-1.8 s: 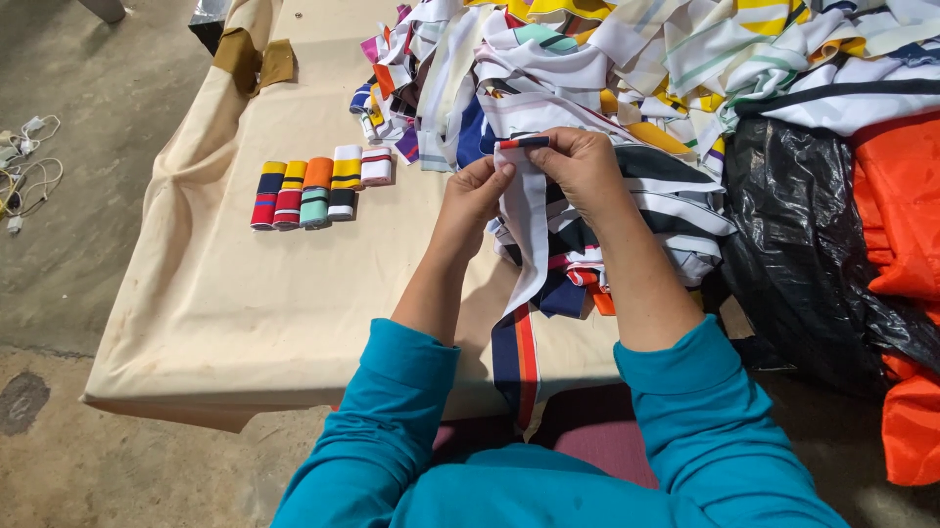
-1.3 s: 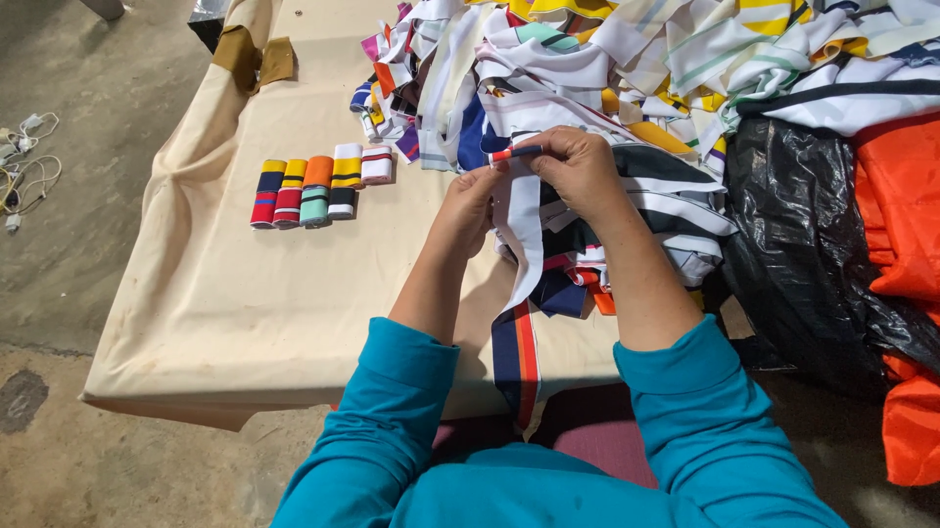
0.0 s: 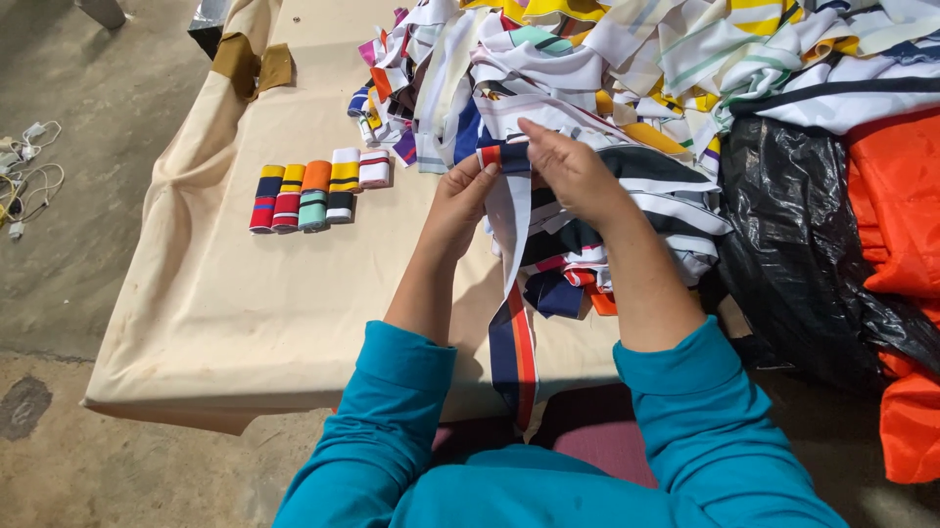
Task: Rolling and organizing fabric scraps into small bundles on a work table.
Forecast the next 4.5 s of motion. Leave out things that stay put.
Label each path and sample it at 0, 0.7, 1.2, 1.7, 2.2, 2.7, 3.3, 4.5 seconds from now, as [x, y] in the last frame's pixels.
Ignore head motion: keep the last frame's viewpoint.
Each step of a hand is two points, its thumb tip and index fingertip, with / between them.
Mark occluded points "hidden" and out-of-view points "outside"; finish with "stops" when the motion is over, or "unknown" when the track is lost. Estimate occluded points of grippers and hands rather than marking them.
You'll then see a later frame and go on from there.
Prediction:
navy, orange and white fabric strip: [508, 188] [521, 184] [509, 192] [507, 198] [510, 195] [536, 167] [519, 174] [502, 189]
left hand: [499, 166]/[511, 155] [523, 180]/[526, 178] [496, 172]/[504, 180] [497, 167]/[508, 176] [503, 180]/[512, 159] [520, 223]/[529, 210] [498, 168]/[501, 130] [485, 154]/[516, 165]
right hand: [533, 146]/[520, 120] [528, 150]/[528, 149] [522, 161]/[511, 147] [528, 167]/[503, 158] [521, 161]/[512, 147] [561, 119]/[559, 122] [528, 142]/[528, 140] [526, 167]/[502, 154]

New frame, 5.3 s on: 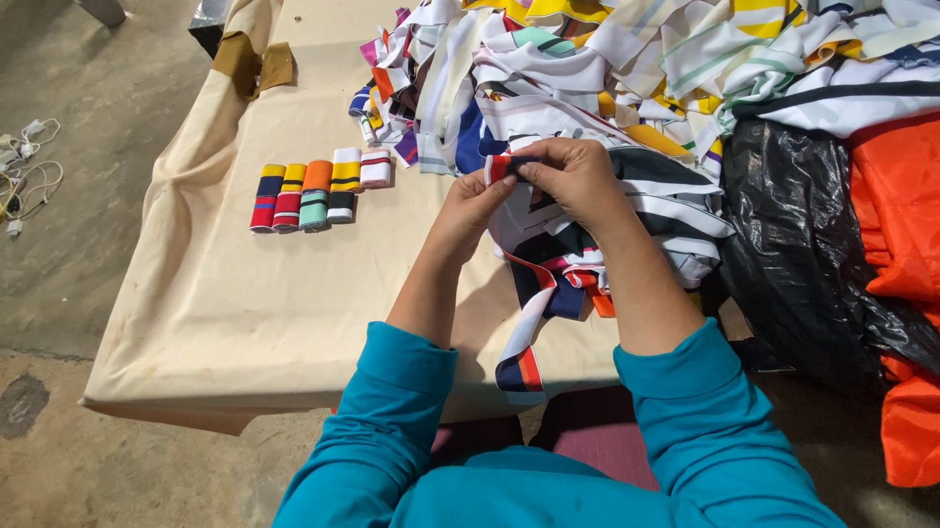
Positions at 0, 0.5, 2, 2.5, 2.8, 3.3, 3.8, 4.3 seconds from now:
navy, orange and white fabric strip: [510, 179] [521, 177] [511, 177] [538, 174] [537, 181] [524, 187] [514, 191] [513, 188]
left hand: [518, 178]/[523, 176] [517, 179]/[532, 182] [517, 188]/[521, 165] [525, 209]/[539, 176] [512, 198]/[532, 205] [511, 171]/[525, 184] [502, 172]/[512, 180] [502, 169]/[512, 170]
right hand: [518, 168]/[513, 153] [527, 151]/[521, 141] [516, 170]/[515, 152] [555, 127]/[556, 123] [548, 132]/[558, 127] [527, 145]/[533, 142] [526, 158]/[515, 148] [537, 157]/[510, 143]

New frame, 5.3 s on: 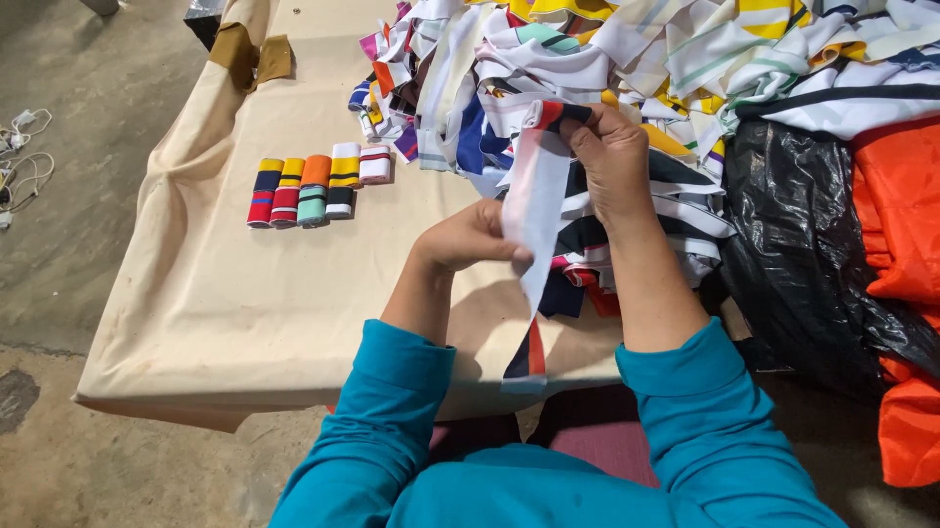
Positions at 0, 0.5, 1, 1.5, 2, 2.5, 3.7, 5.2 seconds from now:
navy, orange and white fabric strip: [542, 169] [521, 176] [518, 181] [510, 187] [508, 189] [509, 183] [508, 187] [517, 181]
left hand: [534, 262]/[533, 256] [504, 170]/[499, 127] [507, 163]/[522, 172] [486, 157]/[502, 164] [504, 163]/[509, 157] [500, 158]/[509, 140] [486, 170]/[492, 179] [515, 173]/[520, 166]
right hand: [559, 120]/[563, 118] [539, 138]/[541, 133] [524, 143]/[529, 134] [518, 157]/[517, 145] [535, 144]/[511, 128] [532, 149]/[518, 123] [512, 153]/[516, 142] [525, 148]/[527, 152]

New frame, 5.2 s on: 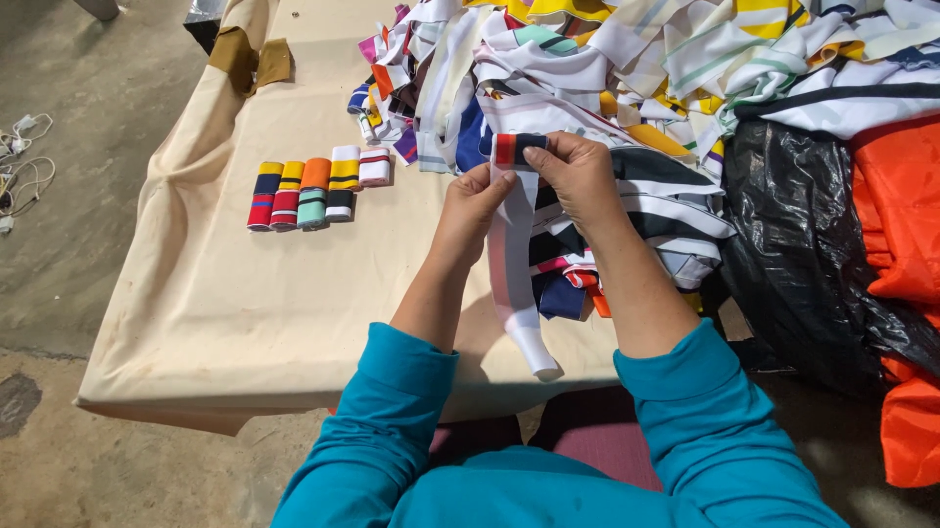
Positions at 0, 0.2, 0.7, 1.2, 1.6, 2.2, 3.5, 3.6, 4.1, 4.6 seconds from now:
left hand: [515, 176]/[520, 168] [511, 170]/[521, 168] [508, 169]/[519, 179] [474, 143]/[515, 154] [500, 163]/[509, 160] [510, 172]/[517, 162] [509, 163]/[516, 154] [506, 166]/[511, 154] [504, 173]/[511, 176] [469, 146]/[513, 161]
right hand: [526, 150]/[527, 155] [527, 148]/[529, 154] [520, 147]/[522, 146] [524, 163]/[509, 143] [533, 143]/[519, 120] [523, 146]/[525, 143] [521, 160]/[513, 149] [515, 167]/[515, 164] [524, 151]/[524, 139] [526, 165]/[515, 147]

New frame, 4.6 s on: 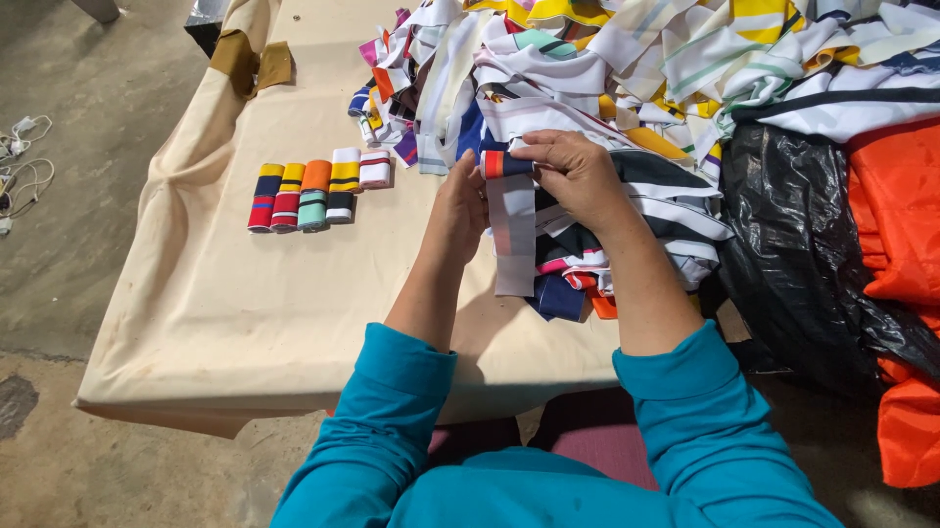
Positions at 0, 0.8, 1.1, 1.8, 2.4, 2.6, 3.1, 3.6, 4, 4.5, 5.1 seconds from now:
navy, orange and white fabric strip: [510, 188] [519, 180] [518, 175] [509, 185] [511, 181] [513, 175] [510, 178] [507, 181] [508, 177] [520, 169] [510, 175]
left hand: [469, 148]/[512, 163] [511, 170]/[515, 156] [513, 175]/[518, 173] [484, 151]/[510, 167] [509, 170]/[514, 163] [511, 169]/[513, 155] [503, 170]/[510, 177] [484, 158]/[507, 175] [507, 172]/[514, 174] [513, 180]/[516, 176] [501, 172]/[508, 178]
right hand: [525, 167]/[514, 149] [518, 166]/[522, 164] [516, 159]/[522, 154] [529, 169]/[512, 151] [516, 170]/[513, 158] [520, 163]/[521, 153] [519, 166]/[513, 150] [529, 175]/[509, 156] [529, 159]/[520, 126] [527, 169]/[524, 149] [536, 178]/[513, 159]

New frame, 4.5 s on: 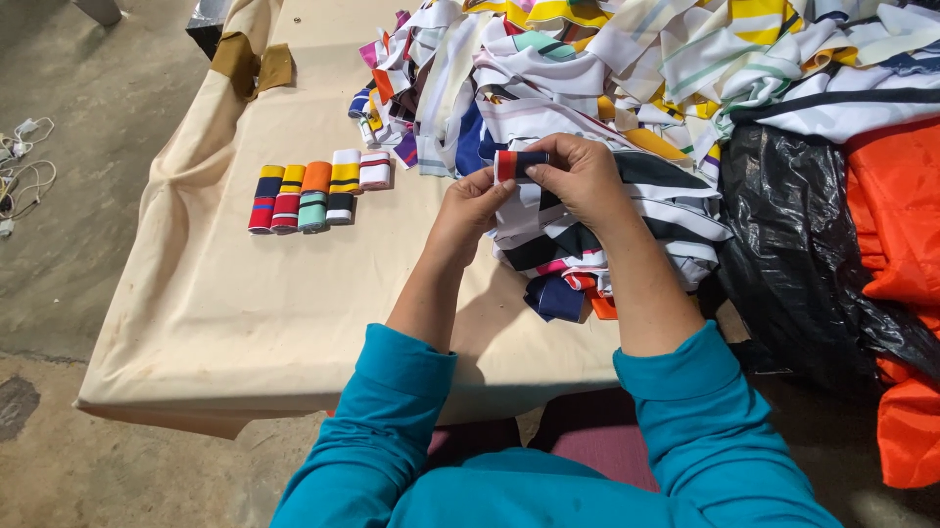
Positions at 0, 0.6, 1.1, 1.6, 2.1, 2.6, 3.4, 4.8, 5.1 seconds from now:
left hand: [513, 182]/[516, 177] [501, 174]/[509, 179] [504, 177]/[507, 179] [515, 182]/[517, 175] [517, 188]/[518, 183] [494, 173]/[509, 176] [517, 189]/[521, 174] stops

